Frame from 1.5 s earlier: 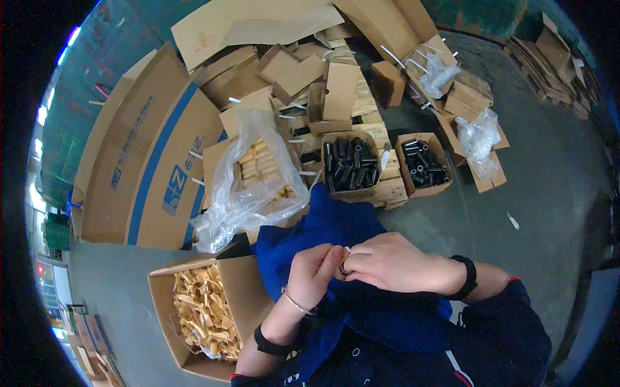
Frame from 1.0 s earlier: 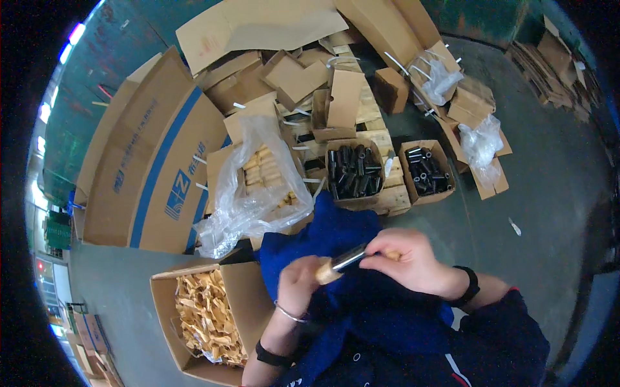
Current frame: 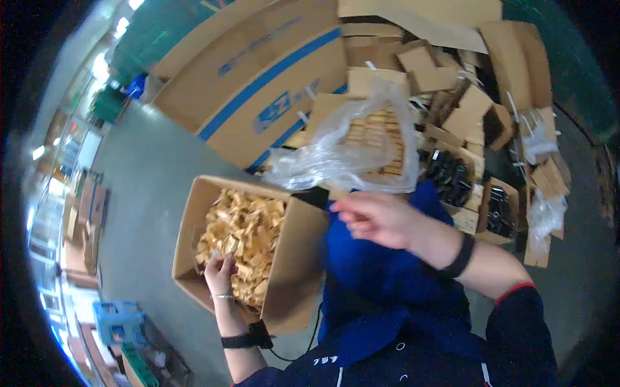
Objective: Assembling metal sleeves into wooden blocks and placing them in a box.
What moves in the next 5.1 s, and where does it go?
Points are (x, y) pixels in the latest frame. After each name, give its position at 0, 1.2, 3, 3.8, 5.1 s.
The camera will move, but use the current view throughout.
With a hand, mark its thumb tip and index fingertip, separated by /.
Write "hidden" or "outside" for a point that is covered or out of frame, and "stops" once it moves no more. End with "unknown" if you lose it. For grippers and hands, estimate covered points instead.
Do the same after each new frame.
cardboard box of black metal sleeves: (449, 178) (443, 180) (501, 221) (509, 211) (509, 211)
empty small cardboard box: (468, 113) (468, 113) (468, 113) (483, 117) (438, 184)
clear plastic wrap: (339, 155) (339, 155) (339, 155) (352, 153) (348, 155)
left hand: (228, 256)/(228, 257) (433, 178)/(430, 165) (481, 202)/(471, 201) (343, 173)/(342, 156) (346, 156)/(352, 145)
right hand: (345, 198)/(339, 211) (464, 198)/(466, 201) (523, 229)/(523, 234) (492, 143)/(490, 137) (423, 222)/(420, 208)

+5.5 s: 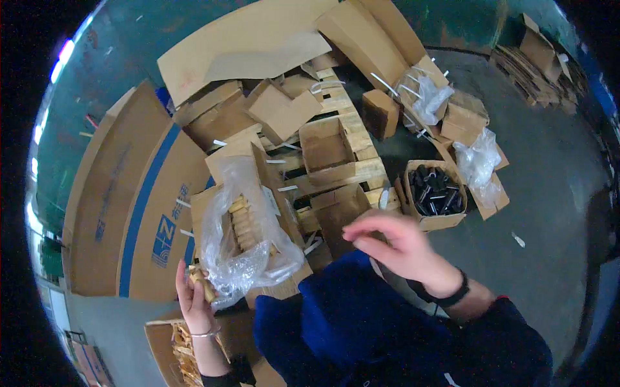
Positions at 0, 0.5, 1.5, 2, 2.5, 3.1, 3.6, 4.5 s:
black metal sleeve: (201, 282) (280, 360) (387, 246) (374, 255) (350, 254) (352, 282) (365, 283) (359, 271)
brown paper wrapper: (201, 282) (280, 360) (387, 246) (376, 258) (352, 253) (351, 282) (365, 283) (357, 270)
left hand: (198, 280)/(182, 261) (252, 339)/(271, 310) (384, 226)/(390, 234) (371, 254)/(362, 252) (326, 263)/(320, 263) (337, 283)/(331, 279) (351, 285)/(348, 288) (351, 283)/(346, 285)

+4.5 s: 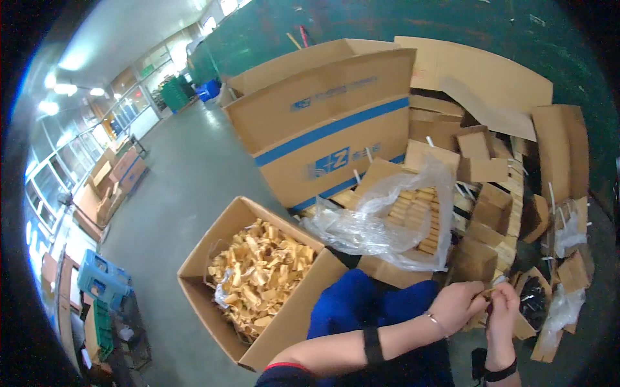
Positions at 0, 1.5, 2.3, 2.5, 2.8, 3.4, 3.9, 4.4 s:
black metal sleeve: (486, 298) (474, 280) (485, 292) (486, 287) (489, 281) hidden hidden hidden
brown paper wrapper: (486, 296) (478, 280) (470, 284) (471, 281) (407, 236) (263, 268) hidden hidden
left hand: (484, 298)/(476, 299) (462, 270)/(460, 279) (463, 267)/(463, 283) (465, 269)/(462, 283) (394, 225)/(400, 237) (252, 259)/(258, 267) (199, 278)/(200, 271) outside/(117, 348)
right hand: (494, 294)/(493, 292) (508, 271)/(499, 264) (491, 293)/(472, 285) (492, 282)/(474, 281) (493, 275)/(481, 273) (497, 247)/(491, 243) (268, 229)/(268, 226) (322, 291)/(309, 247)

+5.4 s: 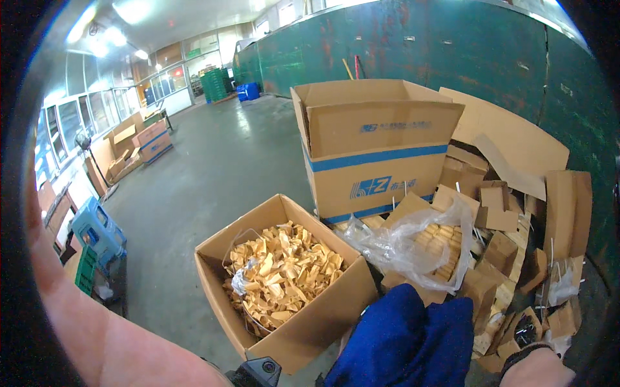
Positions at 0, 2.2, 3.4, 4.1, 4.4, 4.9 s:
clear plastic wrap: (407, 247) (407, 247) (417, 245) (422, 243) (414, 249) (408, 254)
left hand: (289, 366)/(259, 306) (322, 354)/(218, 191) (429, 264)/(431, 244) (412, 262)/(413, 261) (383, 280)/(384, 278) (368, 283)/(372, 281)

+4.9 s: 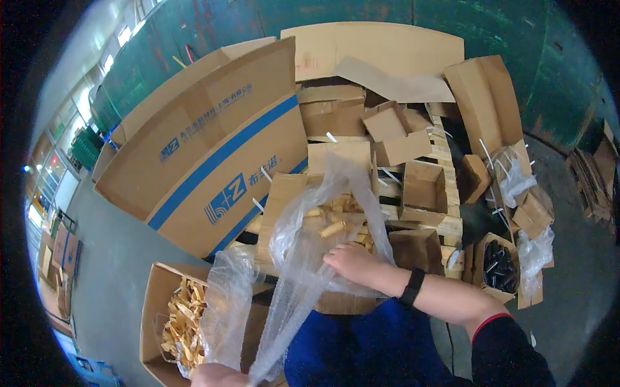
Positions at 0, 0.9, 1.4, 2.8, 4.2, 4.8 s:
clear plastic wrap: (295, 276) (310, 258) (309, 251) stops
black metal sleeve: hidden hidden (341, 240) (450, 305) (447, 285) (428, 289)
brown paper wrapper: hidden hidden (340, 239) (451, 307) (447, 285) (424, 294)
left hand: (247, 386)/(249, 381) (285, 270)/(288, 254) (318, 275)/(311, 253) (449, 301)/(445, 293) (444, 294)/(427, 293) (408, 274)/(437, 292)
right hand: (334, 269)/(327, 262) (334, 242)/(332, 238) (340, 258)/(348, 244) (457, 304)/(461, 296) (468, 271)/(463, 278) (443, 286)/(445, 293)

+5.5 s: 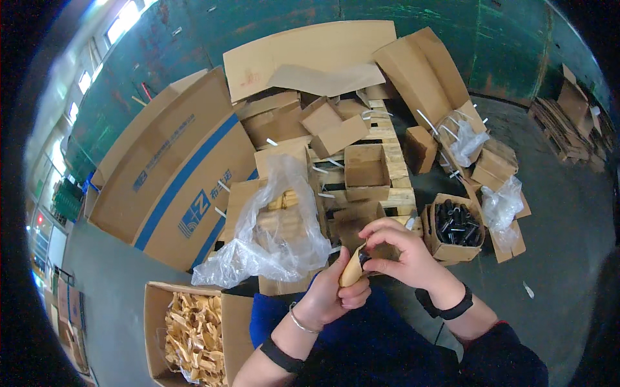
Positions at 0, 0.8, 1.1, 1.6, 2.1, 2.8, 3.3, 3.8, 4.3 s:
clear plastic wrap: (266, 242) (266, 242) (266, 242) (266, 242) (266, 242) (266, 242) (266, 242) (271, 241) (258, 230)
black metal sleeve: (356, 264) (357, 253) (347, 249) (331, 255) (344, 263) (381, 233) (379, 245) hidden hidden
brown paper wrapper: (352, 269) (352, 257) (341, 257) (348, 263) (352, 283) (178, 277) hidden hidden hidden
left hand: (344, 250)/(362, 270) (338, 262)/(321, 259) (323, 257)/(311, 261) (311, 250)/(330, 258) (327, 254)/(339, 262) (179, 286)/(171, 292) (181, 347)/(161, 332) (258, 248)/(256, 245) (203, 242)/(187, 229)
right hand: (367, 265)/(371, 249) (370, 248)/(371, 248) (360, 260)/(362, 243) (350, 271)/(348, 236) (353, 269)/(361, 256) (384, 230)/(391, 231) (375, 246)/(381, 240) (341, 235)/(340, 225) (303, 239)/(305, 238)

